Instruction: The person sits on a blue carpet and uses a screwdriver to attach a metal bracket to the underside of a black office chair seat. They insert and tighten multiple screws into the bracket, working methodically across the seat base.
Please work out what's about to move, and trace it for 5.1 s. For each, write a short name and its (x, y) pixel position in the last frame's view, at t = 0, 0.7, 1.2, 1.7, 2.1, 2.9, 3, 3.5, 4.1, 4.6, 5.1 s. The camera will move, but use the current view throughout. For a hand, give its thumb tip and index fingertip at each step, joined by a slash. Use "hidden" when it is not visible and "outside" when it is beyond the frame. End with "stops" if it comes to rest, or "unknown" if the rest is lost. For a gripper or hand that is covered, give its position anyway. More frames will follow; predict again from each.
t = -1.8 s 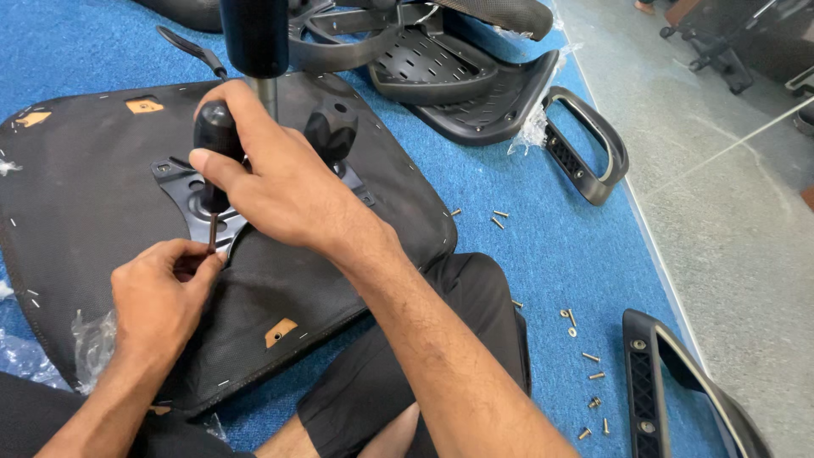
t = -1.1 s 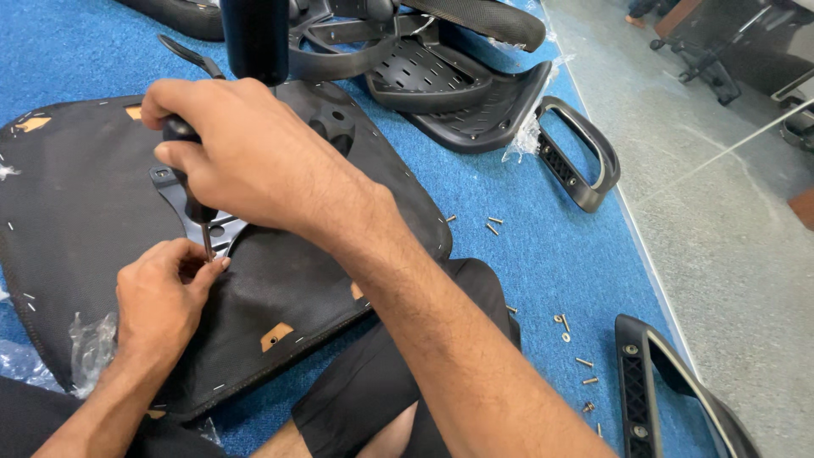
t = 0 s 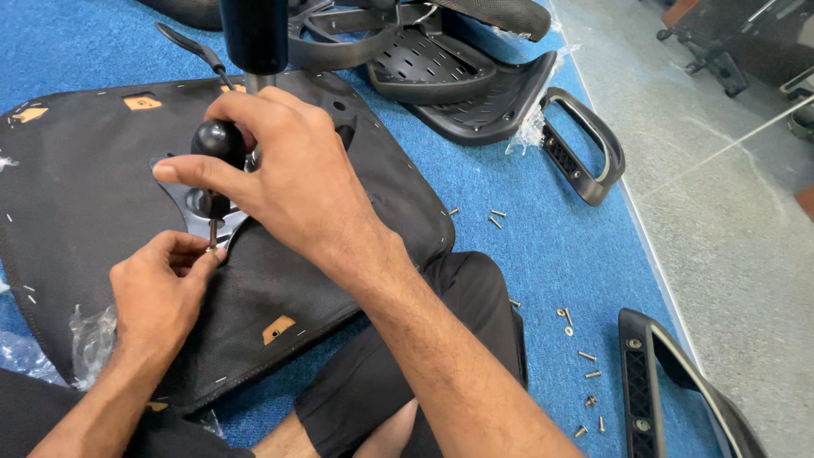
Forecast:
black-handled screwdriver: (216, 193) (198, 190) (202, 191) (205, 189) (285, 182) (290, 234) (291, 231) (296, 249) (293, 239) (285, 236) (292, 243)
left hand: (218, 250)/(203, 244) (211, 252)/(203, 245) (221, 255)/(205, 248) (212, 257)/(200, 251) (212, 252)/(198, 244) (212, 261)/(205, 250) (211, 260)/(204, 249) (206, 260)/(200, 251) (212, 266)/(204, 254) stops
right hand: (162, 178)/(216, 140) (134, 161)/(183, 139) (136, 143)/(205, 146) (159, 149)/(197, 129) (314, 46)/(297, 88) (220, 250)/(213, 237) (218, 248)/(212, 236) (204, 253)/(227, 237) (215, 256)/(209, 224) (209, 256)/(204, 234) (213, 251)/(219, 237)

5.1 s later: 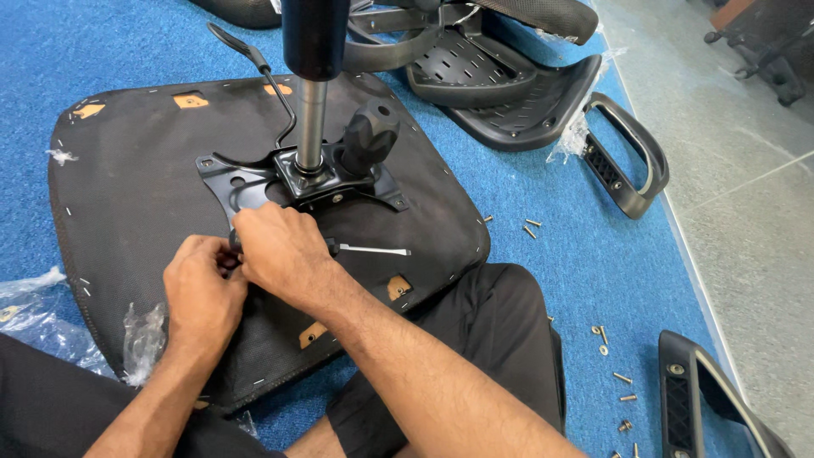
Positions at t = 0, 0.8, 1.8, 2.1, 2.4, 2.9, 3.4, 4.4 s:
left hand: (243, 264)/(234, 253) (238, 262)/(235, 248) (240, 261)/(236, 245) (227, 255)/(230, 243) (238, 260)/(232, 251) (238, 265)/(233, 253) (238, 268)/(235, 250) (239, 261)/(233, 248)

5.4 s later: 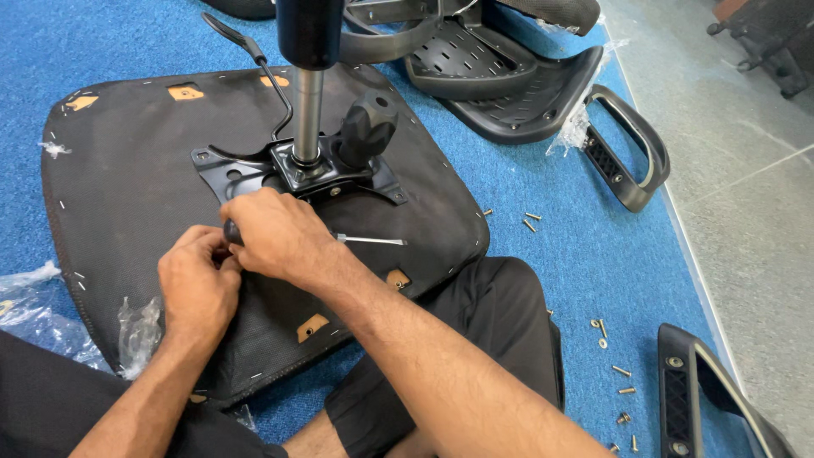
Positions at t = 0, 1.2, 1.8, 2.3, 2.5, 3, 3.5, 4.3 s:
left hand: (233, 256)/(235, 242) (242, 262)/(227, 231) (242, 258)/(226, 230) (233, 258)/(227, 228) (242, 264)/(223, 219) (236, 254)/(231, 240) stops
right hand: (234, 248)/(233, 222) (246, 249)/(241, 217) (243, 249)/(237, 230) (235, 250)/(237, 224) (248, 252)/(239, 233) (226, 247)/(238, 219) (242, 244)/(247, 227) (239, 248)/(249, 230)

